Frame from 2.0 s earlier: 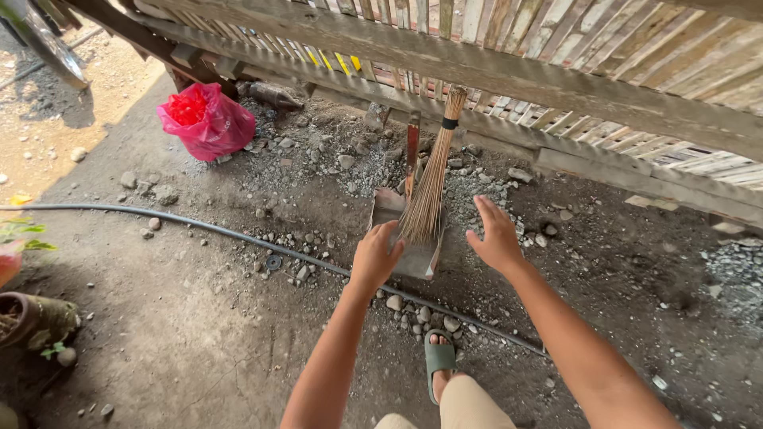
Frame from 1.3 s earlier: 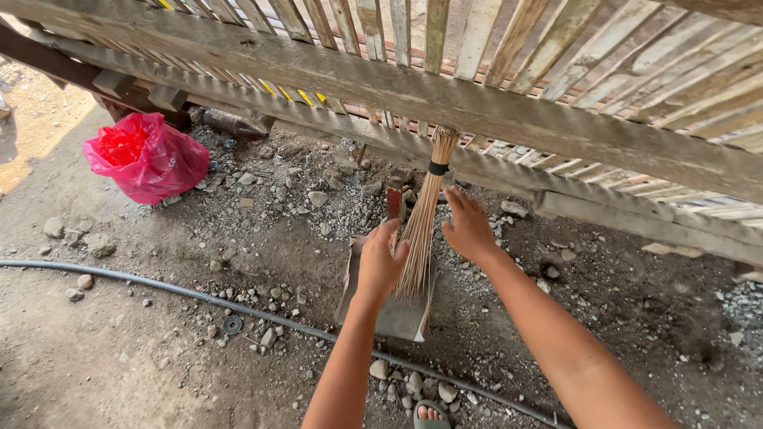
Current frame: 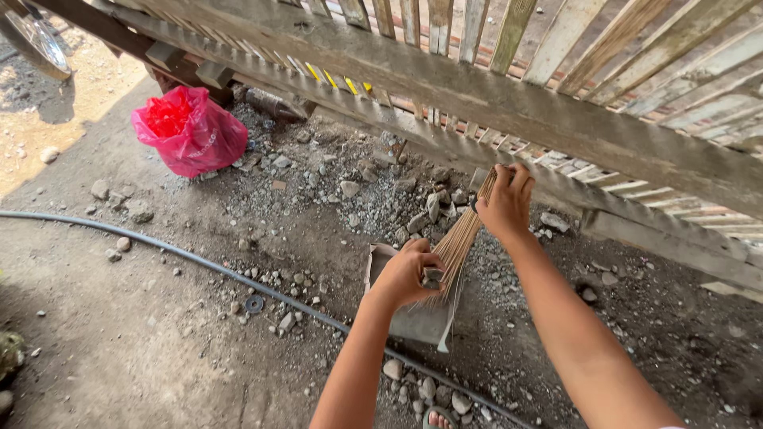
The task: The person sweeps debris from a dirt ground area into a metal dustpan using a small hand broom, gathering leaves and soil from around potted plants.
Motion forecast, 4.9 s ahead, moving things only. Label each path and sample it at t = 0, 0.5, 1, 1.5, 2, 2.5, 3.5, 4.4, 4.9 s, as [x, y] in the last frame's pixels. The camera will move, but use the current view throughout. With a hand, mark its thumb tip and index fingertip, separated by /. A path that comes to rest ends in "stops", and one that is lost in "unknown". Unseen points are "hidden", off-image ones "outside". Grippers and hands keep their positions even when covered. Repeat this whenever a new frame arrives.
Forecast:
stick hand broom: [467, 229] [448, 346] [456, 399] outside outside outside outside outside hidden
metal dustpan with wooden handle: [412, 303] [405, 308] [360, 372] outside outside outside outside outside hidden
left hand: [438, 292]/[442, 270] [402, 364]/[415, 358] [381, 405]/[387, 376] outside outside outside unknown
right hand: [483, 200]/[500, 168] [466, 389]/[488, 358] outside outside outside outside outside unknown

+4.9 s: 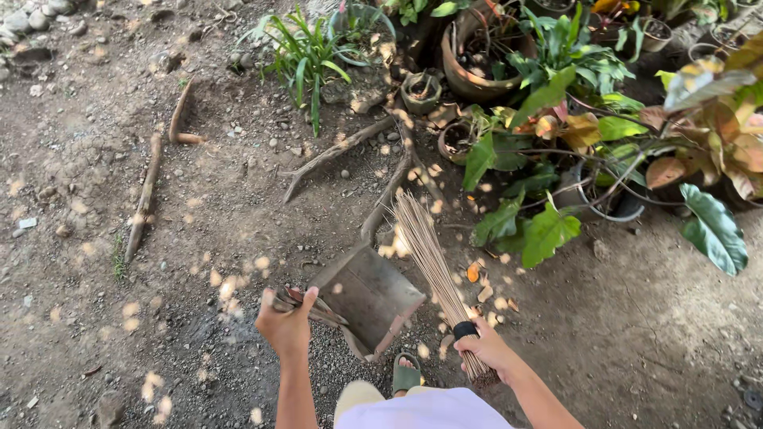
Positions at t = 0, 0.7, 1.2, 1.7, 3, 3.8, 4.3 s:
stick hand broom: [444, 286] [341, 213] [301, 173] [266, 111] outside outside outside
metal dustpan with wooden handle: [364, 299] [250, 202] [191, 151] [177, 82] outside outside outside
left hand: [313, 290]/[295, 296] [201, 196]/[179, 204] [147, 138]/[123, 143] [134, 67]/[114, 69] outside outside outside
right hand: [457, 346]/[466, 324] [351, 262]/[363, 252] [305, 215]/[320, 208] [274, 141]/[288, 141] [189, 19]/[207, 22] outside outside

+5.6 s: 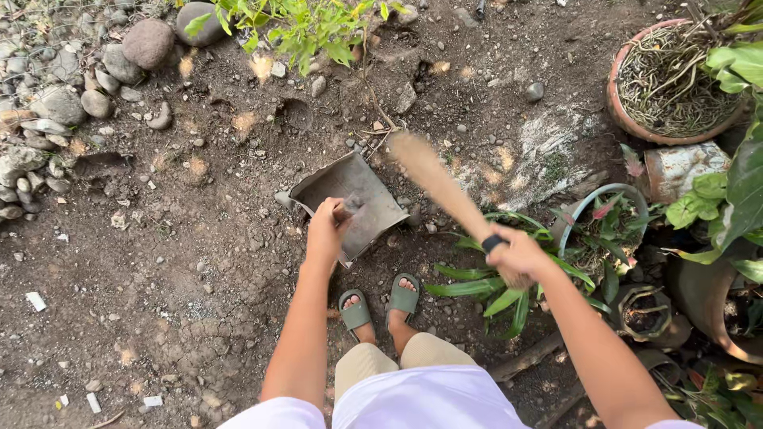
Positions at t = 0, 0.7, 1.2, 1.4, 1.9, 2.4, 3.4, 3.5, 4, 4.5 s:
stick hand broom: [455, 203] [442, 230] [436, 195] [405, 241] [434, 219] [437, 228] [415, 193] [407, 211] [407, 205] [410, 183]
metal dustpan with wooden handle: [351, 205] [339, 211] [322, 229] [315, 234] [315, 232] [315, 233] [311, 234] [310, 230] stops
left hand: [350, 221]/[343, 203] [349, 216]/[335, 210] [312, 234]/[294, 231] [310, 232]/[293, 231] [316, 225]/[298, 221] [314, 226]/[294, 224] [309, 231]/[290, 229] [310, 231]/[291, 229] [302, 232]/[292, 231] [312, 229]/[293, 228]
right hand: [490, 261]/[488, 226] [485, 273]/[477, 239] [439, 246]/[449, 222] [433, 287]/[430, 252] [437, 272]/[453, 240] [454, 285]/[464, 247] [427, 239]/[433, 208] [435, 256]/[432, 224] [455, 246]/[444, 211] [432, 228]/[431, 199]

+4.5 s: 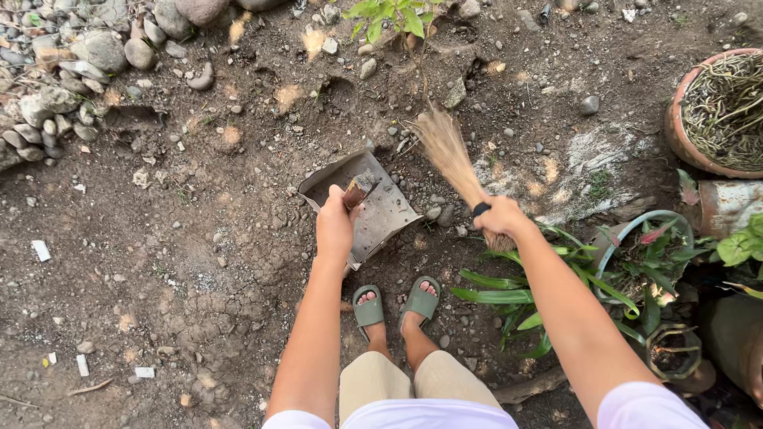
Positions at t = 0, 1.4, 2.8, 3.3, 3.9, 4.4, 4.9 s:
stick hand broom: [461, 175] [466, 180] [484, 176] [485, 205] [483, 236] [450, 253] [471, 255]
metal dustpan with wooden handle: [361, 204] [360, 202] [359, 204] [359, 204] [359, 207] [357, 219] [359, 232]
left hand: [360, 205]/[341, 201] [362, 204]/[341, 199] [360, 207]/[340, 202] [361, 207]/[339, 202] [357, 211]/[336, 205] [334, 241]/[329, 230] [351, 245]/[346, 226]
right hand: [480, 226]/[481, 196] [501, 234]/[498, 196] [498, 231]/[508, 198] [521, 259]/[520, 220] [517, 296]/[518, 259] [473, 308]/[480, 277] [463, 308]/[481, 278]

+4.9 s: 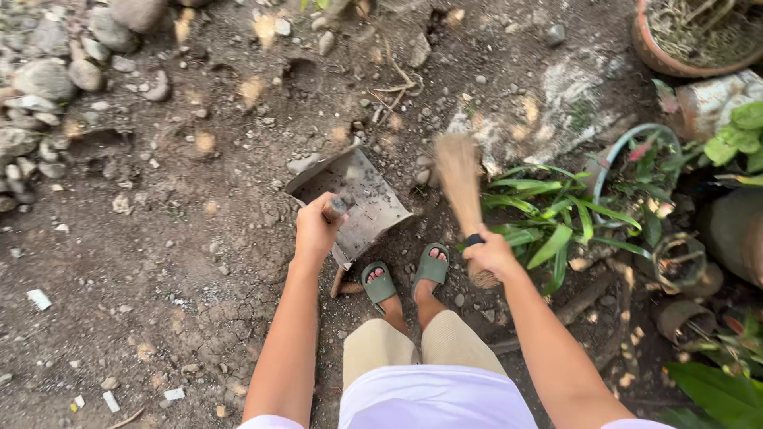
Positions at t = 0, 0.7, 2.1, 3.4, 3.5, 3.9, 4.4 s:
stick hand broom: [466, 205] [451, 234] [423, 196] [445, 242] [419, 254] [480, 234] [394, 276]
metal dustpan with wooden handle: [351, 203] [352, 202] [315, 227] [318, 227] [315, 229] [308, 234] [298, 244]
left hand: [346, 216]/[336, 198] [355, 210]/[343, 198] [309, 246]/[299, 232] [321, 252]/[306, 239] [320, 257]/[307, 244] [290, 269]/[285, 263] [302, 269]/[301, 252]
right hand: [469, 257]/[481, 226] [470, 281]/[470, 253] [443, 255]/[448, 220] [453, 294]/[465, 261] [444, 300]/[446, 267] [496, 286]/[501, 253] [437, 319]/[431, 290]

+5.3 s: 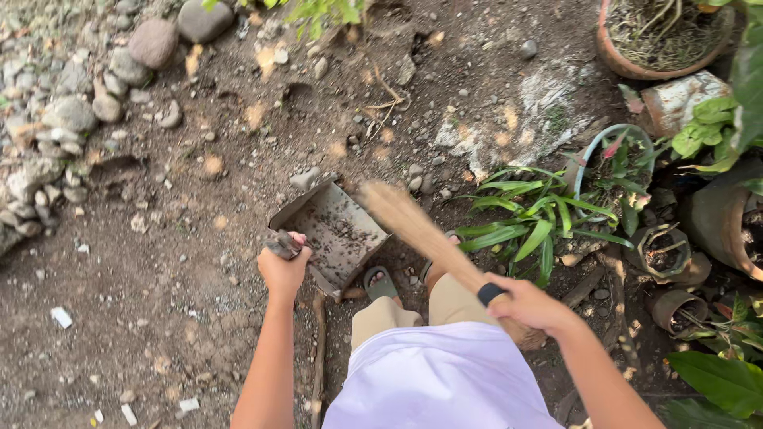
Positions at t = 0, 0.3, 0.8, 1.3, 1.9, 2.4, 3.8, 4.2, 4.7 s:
stick hand broom: [444, 254] [544, 174] [618, 112] [632, 10] outside outside outside outside outside
metal dustpan with wooden handle: [330, 235] [391, 186] [498, 34] outside outside outside outside stops
left hand: [305, 247]/[300, 241] [325, 216]/[314, 207] [397, 126]/[380, 122] [433, 40]/[419, 28] outside outside outside outside outside
right hand: [487, 312]/[481, 275] [567, 245]/[571, 219] [651, 172]/[646, 154] [657, 73]/[658, 56] outside outside outside outside outside

